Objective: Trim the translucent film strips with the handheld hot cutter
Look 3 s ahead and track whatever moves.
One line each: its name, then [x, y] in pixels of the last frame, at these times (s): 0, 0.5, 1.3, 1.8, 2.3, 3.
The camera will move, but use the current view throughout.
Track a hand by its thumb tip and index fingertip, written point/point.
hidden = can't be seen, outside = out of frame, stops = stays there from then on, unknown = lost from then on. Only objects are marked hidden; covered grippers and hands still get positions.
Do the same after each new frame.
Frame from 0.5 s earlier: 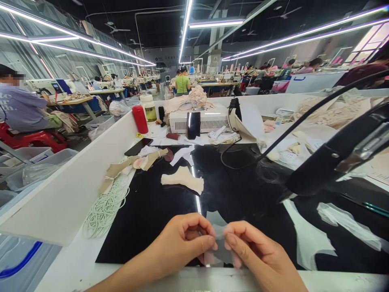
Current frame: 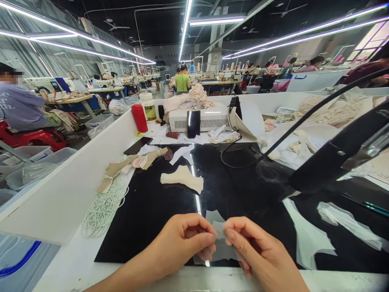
translucent film strip: [220, 240] [218, 228] [215, 228] [215, 228] [217, 226] [219, 224]
left hand: [221, 239]/[213, 241] [210, 226]/[208, 220] [208, 224]/[206, 231] [207, 224]/[207, 229] [220, 235]/[221, 233] [229, 246]/[221, 228]
right hand: [224, 226]/[224, 234] [230, 227]/[227, 233] [228, 231]/[221, 225] [228, 229]/[221, 225] [229, 229]/[221, 226] [230, 230]/[221, 222]

